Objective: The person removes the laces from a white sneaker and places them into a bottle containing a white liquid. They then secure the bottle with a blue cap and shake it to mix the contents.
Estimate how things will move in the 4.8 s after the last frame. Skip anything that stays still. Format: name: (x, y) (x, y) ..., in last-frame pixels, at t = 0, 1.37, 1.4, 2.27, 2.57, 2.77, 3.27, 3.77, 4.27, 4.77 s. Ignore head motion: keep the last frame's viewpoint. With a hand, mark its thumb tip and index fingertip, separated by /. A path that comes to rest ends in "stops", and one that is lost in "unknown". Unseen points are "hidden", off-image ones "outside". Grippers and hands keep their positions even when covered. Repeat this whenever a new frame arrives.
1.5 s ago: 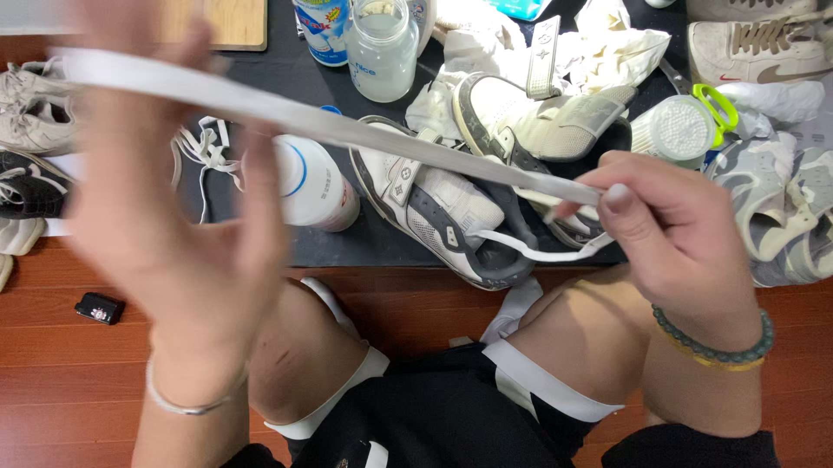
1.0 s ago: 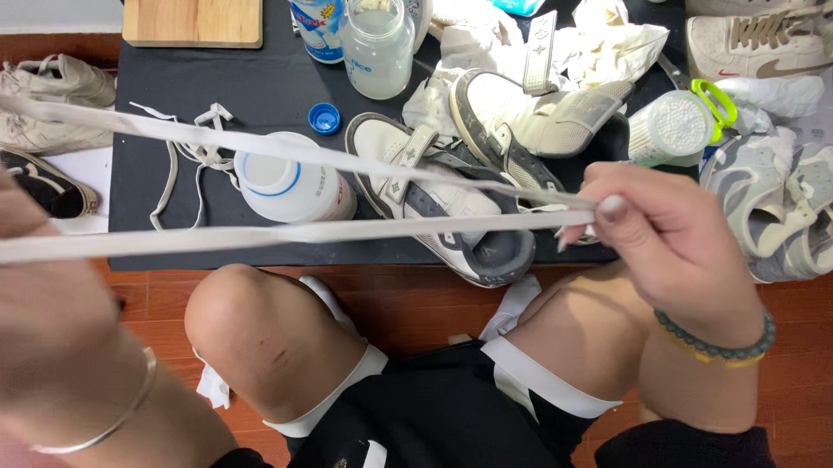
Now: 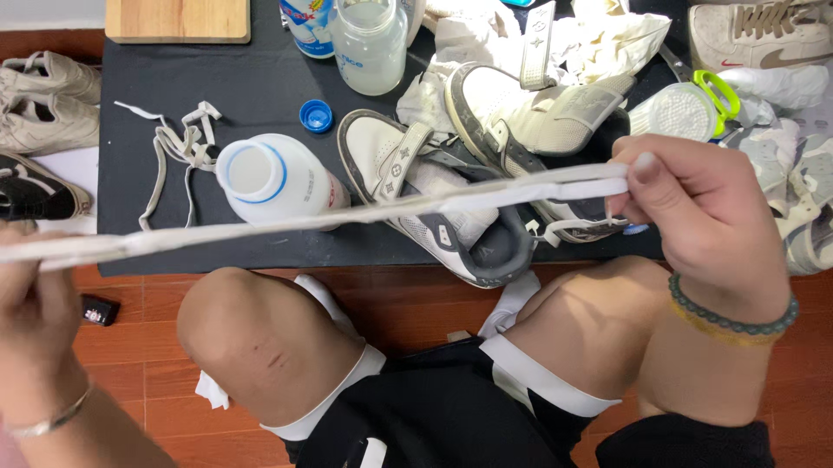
white shoelace: (332, 217) (438, 265) (434, 268) (253, 113) (249, 138) (347, 180) (528, 189) (556, 228) (579, 225) (567, 180)
left hand: (51, 279)/(49, 261) (358, 287)/(348, 281) (355, 286)/(347, 280) outside/(3, 113) outside (271, 202)/(278, 207) (522, 215)/(502, 224) (470, 285)/(448, 285) (456, 327)/(466, 314) (448, 280)/(473, 280)
right hand: (630, 163)/(608, 202) (556, 207)/(529, 248) (553, 205)/(526, 247) (627, 161)/(618, 190) (684, 156)/(671, 171) (659, 214)/(626, 203) (530, 232)/(585, 144) (716, 177)/(687, 189) (793, 81)/(735, 100) (791, 116)/(748, 143)

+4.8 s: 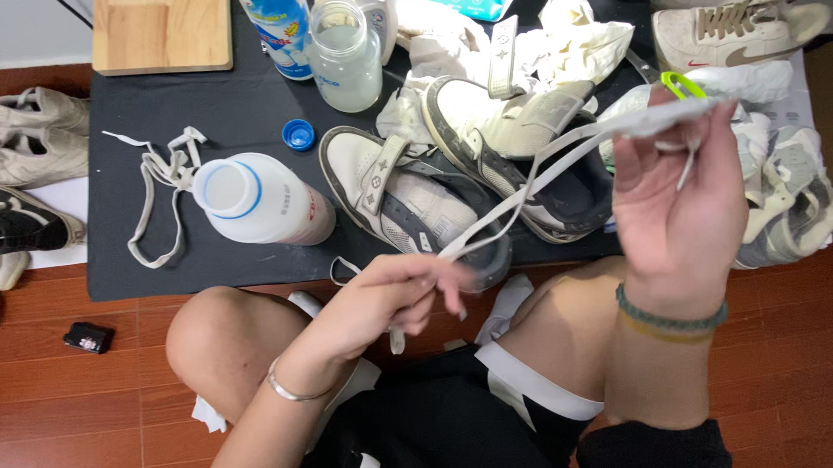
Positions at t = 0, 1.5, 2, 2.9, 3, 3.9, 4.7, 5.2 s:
white shoelace: (534, 186) (443, 219) (434, 207) (447, 219) stops
left hand: (429, 286)/(453, 285) (427, 184)/(446, 194) (422, 196)/(426, 187) (433, 223)/(447, 200) (435, 222)/(446, 198) (439, 208)/(440, 200) (433, 221)/(437, 213) (431, 221)/(430, 207)
right hand: (731, 117)/(694, 143) (466, 225)/(478, 205) (466, 210)/(461, 186) (454, 214)/(449, 193) (453, 218)/(443, 192) (474, 233)/(476, 188) (475, 241)/(500, 182) (451, 240)/(469, 215)

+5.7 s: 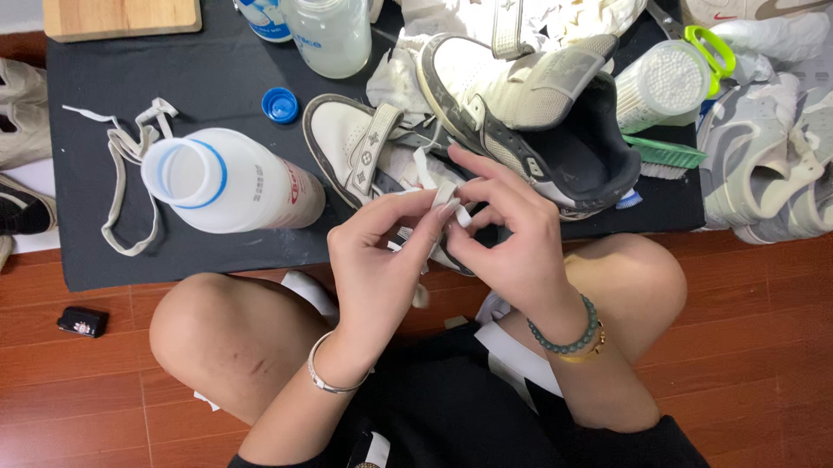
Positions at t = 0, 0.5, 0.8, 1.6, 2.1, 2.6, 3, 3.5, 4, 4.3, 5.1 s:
white shoelace: (442, 198) (438, 220) (440, 219) (439, 235) (452, 247) (428, 276) (413, 278) (445, 236) (421, 212) (382, 237) (424, 221)
left hand: (440, 215)/(435, 198) (420, 212)/(417, 212) (431, 213)/(424, 204) (409, 213)/(417, 212) (409, 281)/(424, 260) (379, 305)/(379, 307) (406, 303)/(408, 294) (437, 281)/(455, 249) (345, 283)/(364, 282) (352, 268)/(364, 237) (417, 257)/(387, 235)
right hand: (452, 225)/(459, 199) (485, 209)/(454, 205) (437, 259)/(446, 218) (578, 153)/(550, 201) (648, 112)/(605, 170) (519, 222)/(498, 216) (399, 350)/(390, 206) (493, 118)/(459, 123) (447, 185)/(432, 145) (385, 314)/(354, 185) (468, 157)/(439, 170)

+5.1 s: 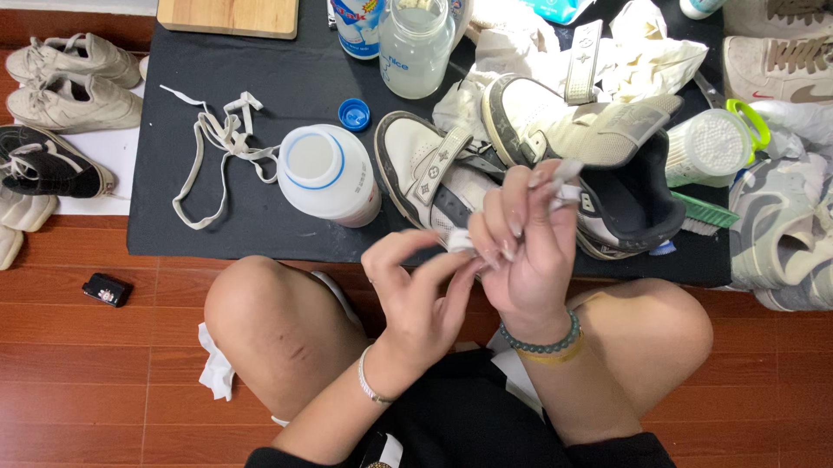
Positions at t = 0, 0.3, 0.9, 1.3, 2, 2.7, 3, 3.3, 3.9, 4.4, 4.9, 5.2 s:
white shoelace: (501, 227) (535, 195) (379, 103) (310, 78) (333, 122) (303, 163) (305, 151) (306, 155) (330, 164) stops
white shoelace: (225, 142) (225, 142) (225, 142) (225, 142) (225, 142) (225, 142) (225, 142) (225, 142) (225, 142) (225, 142) (251, 209) (369, 294)
left hand: (477, 263)/(461, 237) (491, 277)/(467, 210) (381, 163)/(358, 127) (328, 153)/(314, 125) (324, 181)/(312, 158) (306, 185)/(281, 129) (306, 159)/(263, 99) (298, 166)/(285, 144) (217, 194)/(255, 139) (252, 181)/(258, 107) (227, 197)/(229, 188) (356, 291)/(351, 266)
right hand: (553, 178)/(525, 186) (579, 205)/(524, 186) (420, 79)/(383, 95) (305, 94)/(311, 58) (315, 151)/(342, 109) (332, 185)/(312, 150) (326, 160)/(345, 105) (336, 165)/(347, 148) (408, 157)/(362, 148) (428, 174)/(370, 147) (512, 194)/(495, 170) (491, 337)/(446, 262)

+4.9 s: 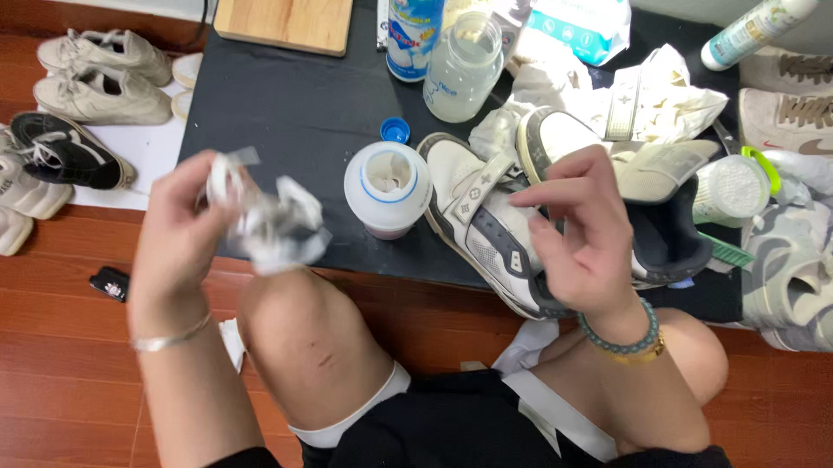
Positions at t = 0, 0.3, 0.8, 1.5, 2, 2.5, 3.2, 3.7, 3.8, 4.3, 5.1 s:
white shoelace: (271, 218) (428, 313) (571, 192) (750, 174) (656, 241) (643, 290) (600, 259) (586, 314) (578, 308) (593, 317) (669, 197)
left hand: (246, 204)/(248, 196) (390, 307)/(389, 283) (524, 198)/(504, 211) (707, 232)/(707, 163) (487, 340)/(515, 330) (541, 396)/(550, 413) (448, 358)/(446, 382) (511, 275)/(531, 300) (518, 264)/(537, 278) (550, 296)/(556, 291) (504, 266)/(532, 262)
right hand: (537, 220)/(523, 197) (527, 359)/(473, 283) (798, 131)/(760, 184) outside/(800, 129) outside outside/(821, 83) outside outside/(479, 467) outside/(469, 452) (543, 314)/(524, 241) (747, 161)/(731, 208)

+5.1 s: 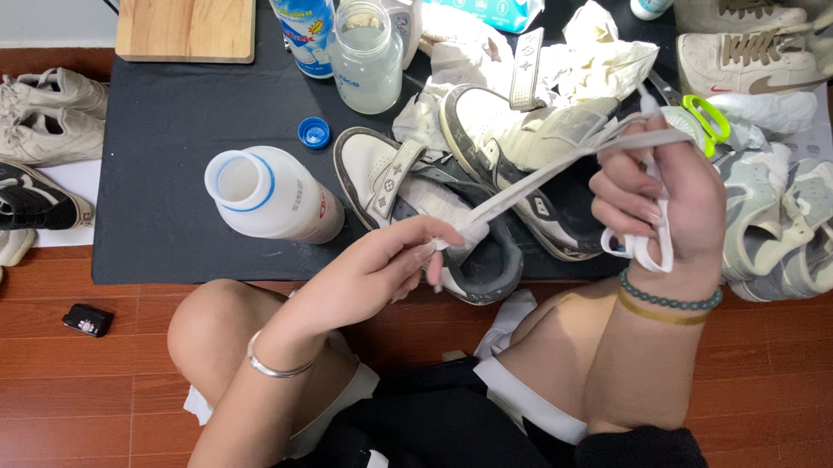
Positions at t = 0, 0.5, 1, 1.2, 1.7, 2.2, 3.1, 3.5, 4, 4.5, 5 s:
white shoelace: (560, 166) (446, 231) (546, 142) (523, 158) (496, 177) (469, 188) (463, 193) (470, 193) (469, 192) (471, 184) (491, 191)
left hand: (426, 255)/(459, 248) (464, 192)/(489, 159) (425, 182)/(432, 163) (414, 194)/(413, 187) (439, 201)/(436, 182) (373, 163)/(366, 149) (456, 183)/(469, 113) (467, 187)/(478, 124) (453, 185)/(459, 164) (473, 187)/(455, 169) (467, 204)/(492, 166)
right hand: (668, 115)/(654, 168) (474, 291)/(449, 259) (649, 141)/(593, 168) (620, 120)/(595, 123) (540, 145)/(552, 120) (521, 155)/(513, 167) (490, 187)/(481, 165) (490, 197)/(488, 161) (491, 196)/(514, 158) (489, 182)/(528, 145) (504, 192)/(525, 133)

